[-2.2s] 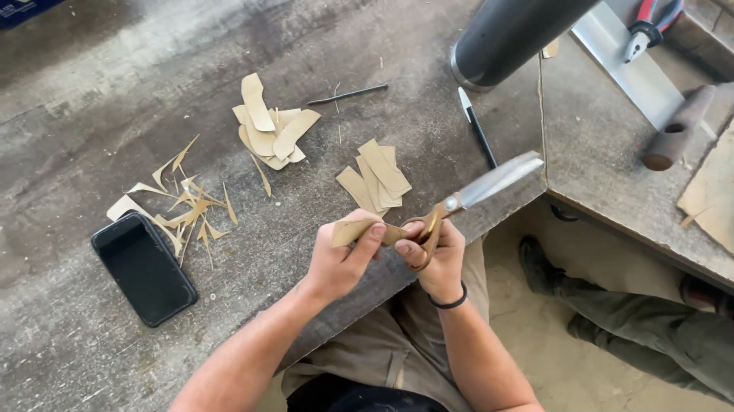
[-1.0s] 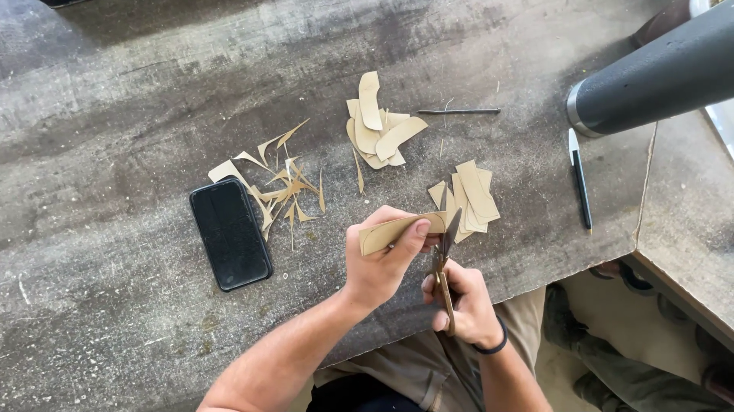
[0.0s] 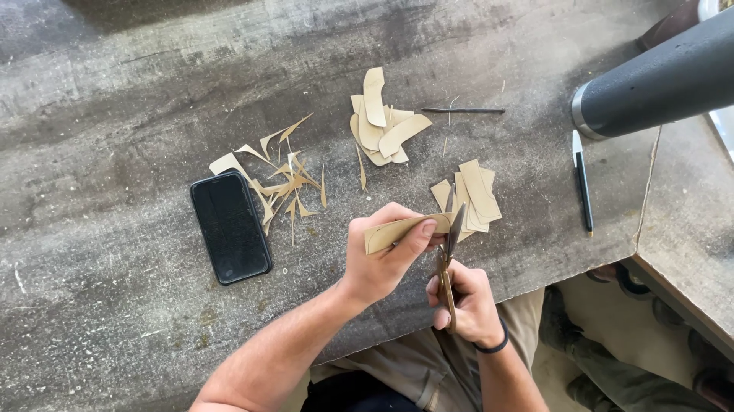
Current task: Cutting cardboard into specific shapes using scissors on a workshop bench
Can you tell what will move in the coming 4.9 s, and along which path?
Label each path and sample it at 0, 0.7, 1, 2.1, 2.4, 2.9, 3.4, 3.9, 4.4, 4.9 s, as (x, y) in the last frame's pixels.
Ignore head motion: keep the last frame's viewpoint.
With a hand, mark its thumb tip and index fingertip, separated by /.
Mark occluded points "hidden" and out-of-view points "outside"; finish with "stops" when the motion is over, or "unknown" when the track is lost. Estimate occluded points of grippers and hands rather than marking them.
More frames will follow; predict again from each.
brass-handled scissors: (445, 259) (444, 263) (443, 263) (437, 273) (433, 279) (432, 282) (430, 282) (454, 260) (488, 246) (442, 273)
tan cardboard piece: (403, 231) (400, 223) (397, 222) (375, 223) (370, 231) (363, 238) (362, 237) (404, 254) (442, 262) (428, 240)
left hand: (430, 227)/(427, 227) (430, 224)/(423, 232) (429, 228)/(423, 234) (390, 243)/(403, 239) (382, 252)/(400, 247) (373, 262)/(383, 264) (371, 262)/(381, 264) (404, 284)/(408, 276) (440, 271)/(451, 264) (432, 230)/(421, 248)
right hand: (439, 320)/(437, 297) (439, 324)/(441, 301) (437, 326)/(439, 300) (436, 339)/(438, 312) (438, 344)/(439, 317) (437, 346)/(440, 319) (436, 345)/(440, 320) (452, 329)/(440, 298) (440, 284)/(454, 278) (437, 340)/(426, 302)

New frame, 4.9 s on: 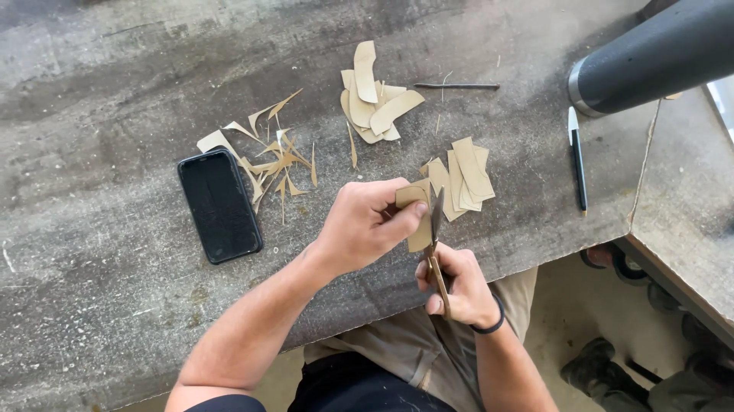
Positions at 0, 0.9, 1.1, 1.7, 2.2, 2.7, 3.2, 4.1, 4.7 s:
tan cardboard piece: (416, 214) (416, 216) (415, 217) (414, 223) (413, 225) (398, 229) (395, 233) (384, 246) (388, 245)
left hand: (421, 204)/(410, 222) (419, 204)/(405, 223) (418, 204)/(403, 223) (416, 209)/(408, 226) (411, 216)/(410, 232) (401, 213)/(395, 234) (401, 220)/(394, 239) (397, 220)/(377, 241) (401, 222)/(377, 242)
right hand: (426, 314)/(417, 279) (432, 315)/(423, 282) (432, 314)/(424, 284) (433, 312)/(429, 287) stops

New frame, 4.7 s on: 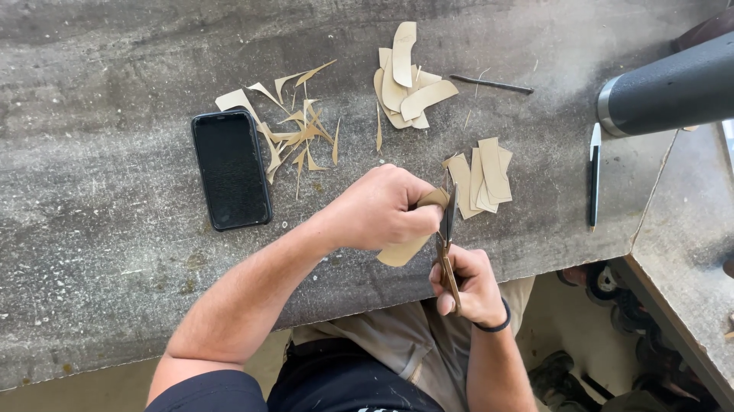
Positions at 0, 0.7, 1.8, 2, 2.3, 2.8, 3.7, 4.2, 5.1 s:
brass-handled scissors: (444, 248) (444, 247) (438, 252) (437, 252) (434, 255) (418, 257) (508, 235) (509, 227) (457, 232)
tan cardboard piece: (415, 233) (415, 233) (392, 242) (389, 243) (382, 247) (340, 273) (416, 237) (427, 217) (403, 244)
left hand: (431, 212)/(406, 228) (433, 212)/(405, 231) (412, 225)/(385, 237) (409, 227)/(382, 239) (404, 235)/(376, 246) (367, 255)/(343, 255) (408, 225)/(414, 228) (427, 260)/(442, 212) (402, 255)/(406, 228)
right hand: (442, 313)/(436, 285) (440, 313)/(438, 285) (437, 316)/(439, 290) (438, 316)/(439, 290) (436, 317)/(438, 292) (434, 323)/(443, 297) (460, 257)/(468, 252) (458, 243)/(470, 239) (418, 255)/(434, 255)

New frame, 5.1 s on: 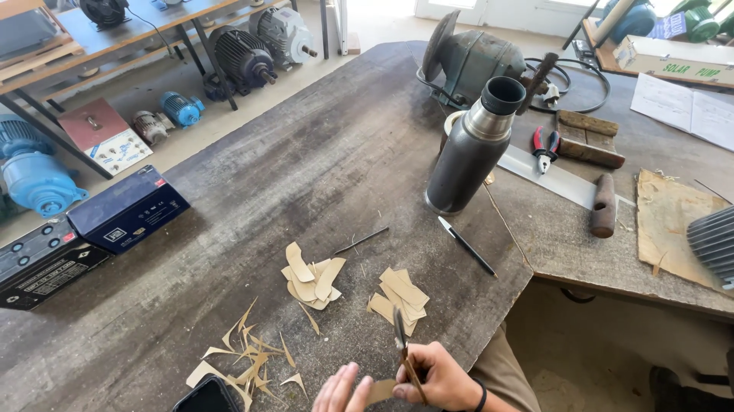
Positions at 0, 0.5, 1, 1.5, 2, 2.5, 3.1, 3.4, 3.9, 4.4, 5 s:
brass-handled scissors: (405, 353) (417, 347) (426, 336) (405, 352) (390, 365) outside outside (392, 411) (386, 408) (384, 402) (386, 400)
tan cardboard piece: (380, 391) (384, 394) (380, 377) (316, 289) (330, 311) (352, 280) (328, 256) (311, 276) stops
left hand: (381, 401)/(368, 378) (376, 406)/(377, 378) (393, 385)/(387, 359) (328, 299)/(321, 277) (342, 322)/(335, 299) (356, 289)/(355, 274) (338, 260)/(328, 242) (387, 303)/(385, 267) (408, 305)/(409, 277) (422, 304)/(412, 272) (417, 288)/(422, 269)
right hand: (391, 392)/(402, 384) (402, 392)/(405, 378) (413, 384)/(418, 374) (401, 395)/(416, 384) (398, 394)/(413, 391) outside outside outside (419, 411)/outside (416, 402)/(422, 410) (415, 406)/outside

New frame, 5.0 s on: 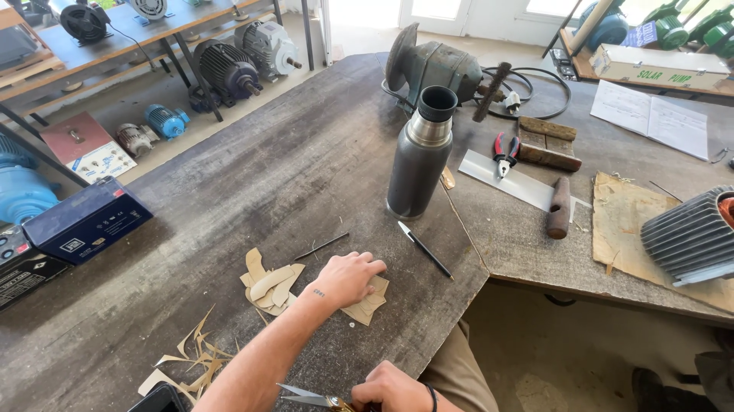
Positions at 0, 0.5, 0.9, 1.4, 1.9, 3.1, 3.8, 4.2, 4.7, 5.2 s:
brass-handled scissors: (334, 402) (333, 402) (334, 401) (363, 323) (368, 328) (320, 383) (305, 407) (306, 406) (305, 404) (313, 400)
tan cardboard piece: (373, 286) (380, 283) (349, 300) (301, 327) (311, 352) (242, 384) (248, 368) (247, 370) (245, 371) (242, 371)
left hand: (373, 291)/(379, 271) (391, 295)/(380, 271) (381, 265)/(369, 271) (294, 359)/(298, 345) (321, 394)/(327, 380) (254, 388)/(271, 395) (270, 382)/(275, 379) (271, 385)/(275, 386) (269, 385)/(273, 388) (267, 385)/(270, 389)
right hand: (363, 407)/outside (363, 405)/(369, 411) (364, 406)/(369, 411) (362, 371)/(358, 364) (346, 367)/(354, 357) outside outside outside outside outside

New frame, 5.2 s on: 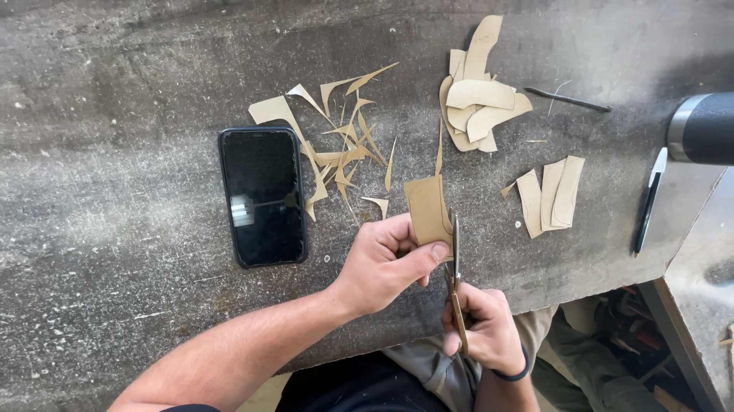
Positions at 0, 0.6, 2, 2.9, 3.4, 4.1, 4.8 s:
brass-handled scissors: (454, 280) (549, 244) (446, 288) stops
tan cardboard piece: (429, 213) (466, 270) (464, 234) (464, 237) (464, 236) (458, 233) (452, 232)
left hand: (445, 251)/(440, 254) (451, 289)/(431, 294) (439, 254)/(431, 260) (437, 256)/(431, 262) (438, 258)/(433, 262) (441, 261)/(436, 272) (442, 267)/(436, 280)
right hand: (447, 348)/(454, 326) (472, 274)/(489, 260) (462, 363)/(425, 301) (458, 365)/(421, 294) (458, 367)/(422, 299) (463, 364)/(427, 303) (461, 362)/(433, 312)

